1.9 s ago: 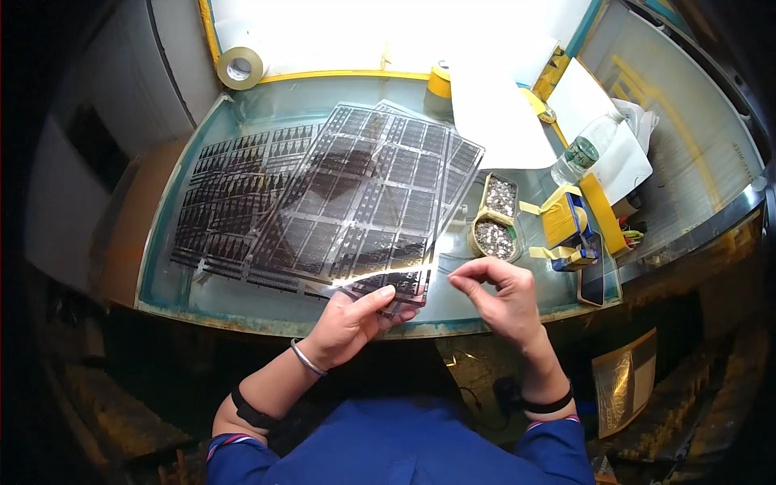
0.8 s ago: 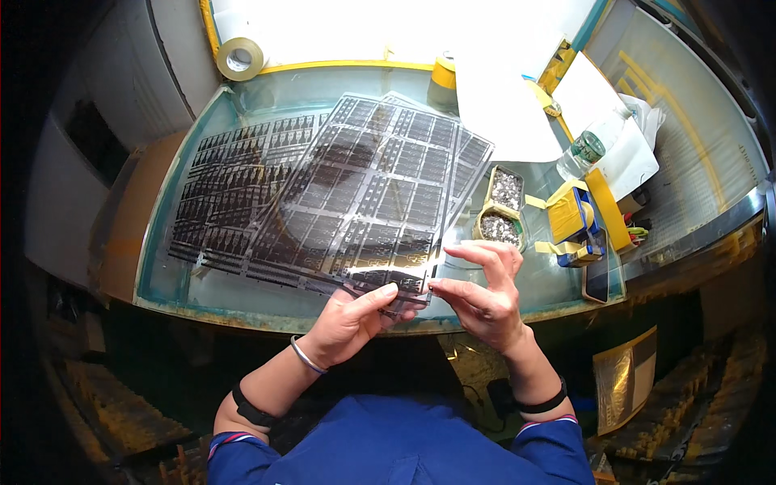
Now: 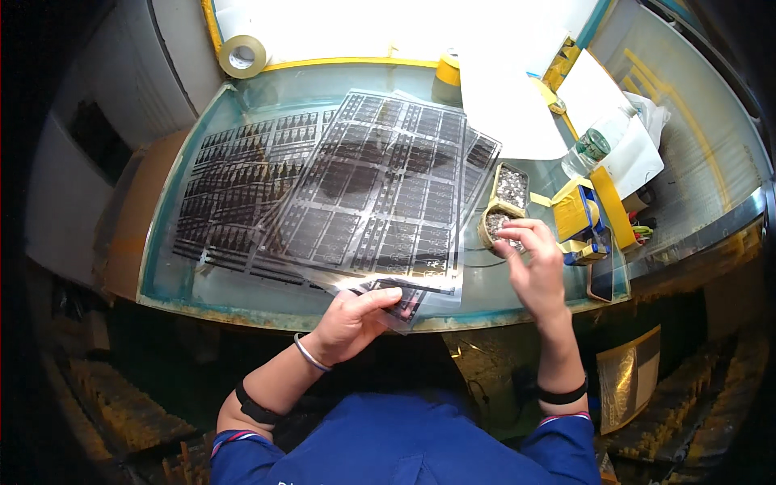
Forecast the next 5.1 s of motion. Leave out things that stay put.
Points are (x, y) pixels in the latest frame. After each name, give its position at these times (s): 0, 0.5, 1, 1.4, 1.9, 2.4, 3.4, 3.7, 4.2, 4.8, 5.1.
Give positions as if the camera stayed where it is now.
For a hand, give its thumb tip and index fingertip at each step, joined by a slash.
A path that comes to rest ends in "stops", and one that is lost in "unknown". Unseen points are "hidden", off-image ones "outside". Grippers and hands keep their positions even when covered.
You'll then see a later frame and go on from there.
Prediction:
transparent film sheets with fine dark grid pattern: (378, 186) (380, 189) (379, 186) (378, 185) (376, 185) (375, 186) (384, 188) (395, 178) (391, 180) (385, 185) (383, 184)
right hand: (498, 246)/(504, 233) (505, 235)/(507, 231) (511, 232)/(511, 228) (511, 230)/(512, 227) (426, 310)/(427, 301) (430, 320)/(423, 310) (577, 255)/(588, 241) (610, 240)/(609, 238) (602, 235)/(603, 240) (524, 276)/(531, 272) (470, 268)/(468, 264)

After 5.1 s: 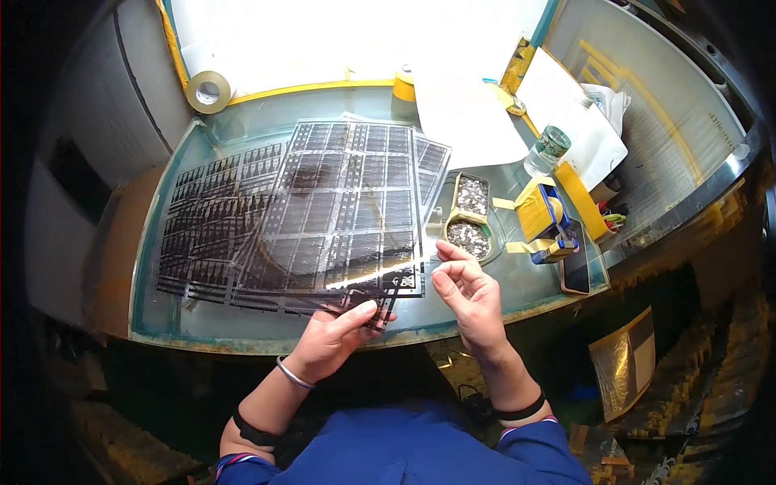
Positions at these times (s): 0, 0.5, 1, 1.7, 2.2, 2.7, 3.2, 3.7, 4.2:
right hand: (435, 279)/(433, 276) (432, 275)/(430, 274) (437, 270)/(447, 253) (531, 234)/(520, 239) (563, 232)/(565, 234) (565, 260)/(574, 249) (579, 250)/(581, 256) (568, 225)/(573, 220) (568, 233)/(570, 229)

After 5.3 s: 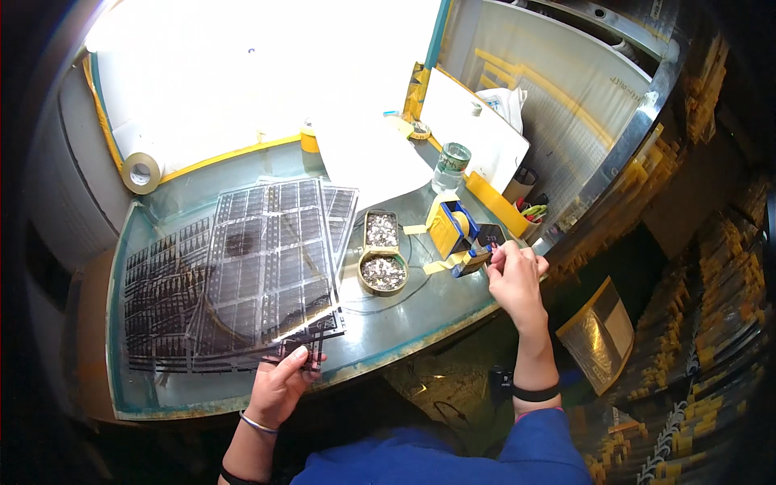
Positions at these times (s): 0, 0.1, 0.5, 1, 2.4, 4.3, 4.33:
transparent film sheets with fine dark grid pattern: (269, 263) (264, 270) (264, 271) (264, 271) (257, 273) (240, 342) (234, 337)
left hand: (299, 352)/(310, 349) (299, 353)/(309, 350) (300, 347)/(314, 343) (302, 346)/(313, 339) (298, 345)/(318, 339) (157, 410)/(155, 400) (151, 406)/(148, 395)
right hand: (486, 266)/(493, 259) (462, 273)/(470, 262) (331, 365)/(334, 357) (326, 364)/(328, 358) (322, 341)/(324, 369) (352, 320)/(356, 283) (353, 319)/(358, 283)

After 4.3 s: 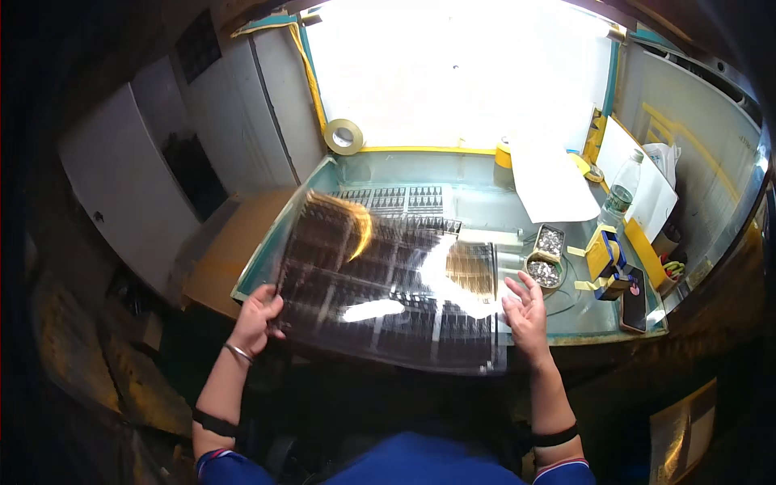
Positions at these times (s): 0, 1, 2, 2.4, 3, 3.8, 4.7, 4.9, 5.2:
transparent film sheets with fine dark grid pattern: (388, 286) (395, 194) (397, 183) stops
transparent film sheets with bold black bottle-shaped pattern: (394, 204) (394, 204) (389, 262) (317, 231) (333, 250) (388, 252) (419, 269) (415, 267) (402, 282)
joined round and rectangular tins of metal pins: (546, 257) (546, 257) (546, 257) (543, 255) (550, 274) (538, 259) stops
left hand: (282, 296)/(285, 289) (330, 212)/(305, 190) (365, 328)/(372, 321) (252, 258)/(248, 261) (386, 299)/(402, 281) (408, 325)/(431, 305) (417, 365)/(428, 356) (396, 362)/(403, 352) (345, 262)/(333, 197)
right hand: (504, 300)/(518, 274) (501, 306)/(500, 294) (522, 306)/(520, 294) (525, 256)/(544, 256) (569, 285)/(564, 281) (545, 316)/(546, 301) (510, 301)/(513, 284) (509, 300)/(510, 285) (495, 325)/(493, 302)

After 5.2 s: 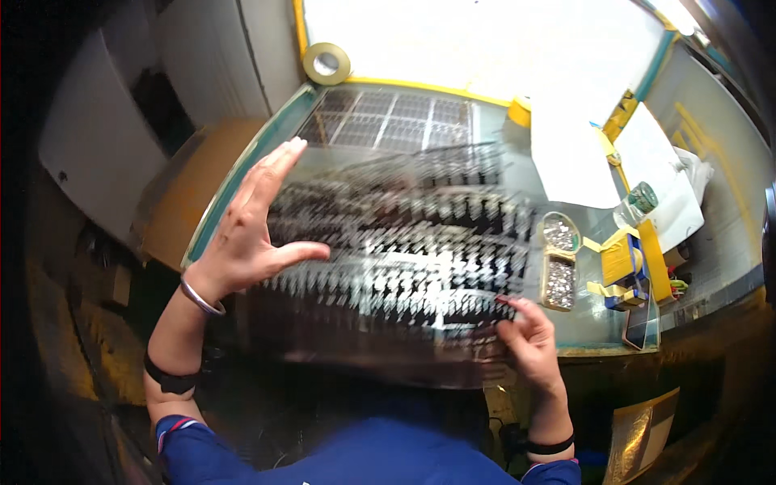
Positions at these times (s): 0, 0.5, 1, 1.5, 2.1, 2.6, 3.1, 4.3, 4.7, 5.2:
transparent film sheets with bold black bottle-shaped pattern: (394, 267) (357, 172) (398, 248) (395, 250) (393, 252) (402, 237) (412, 234) stops
left hand: (318, 243)/(305, 148) (262, 199)/(268, 197) (341, 265)/(363, 271) (338, 283)/(359, 289) (339, 282)/(361, 282) (425, 304)/(443, 305) (462, 302)/(476, 299) (472, 306)/(482, 303) stops
right hand: (500, 330)/(502, 300) (549, 320)/(571, 256) (520, 306)/(515, 284) (524, 308)/(523, 287) (523, 307)/(528, 286) (477, 314)/(482, 283) (558, 296)/(560, 290) (566, 296)/(563, 289) (566, 296)/(564, 288) (568, 294)/(572, 283)

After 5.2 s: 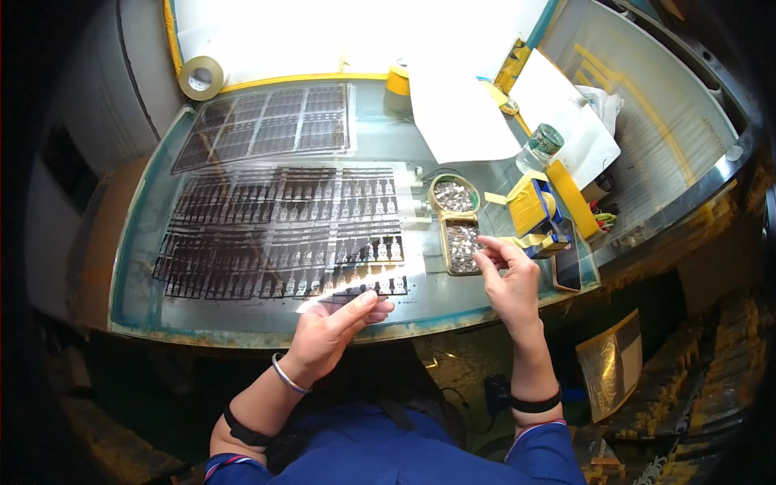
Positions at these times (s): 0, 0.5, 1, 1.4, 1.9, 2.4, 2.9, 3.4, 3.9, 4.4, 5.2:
right hand: (477, 256)/(478, 244) (402, 307)/(401, 296) (408, 311)/(399, 303) (405, 308)/(402, 303) (464, 264)/(468, 254) (470, 250)/(471, 247) (473, 250)/(473, 246) (404, 306)/(403, 298) (395, 326)/(388, 317) (395, 313)/(398, 302) (556, 224)/(558, 228)

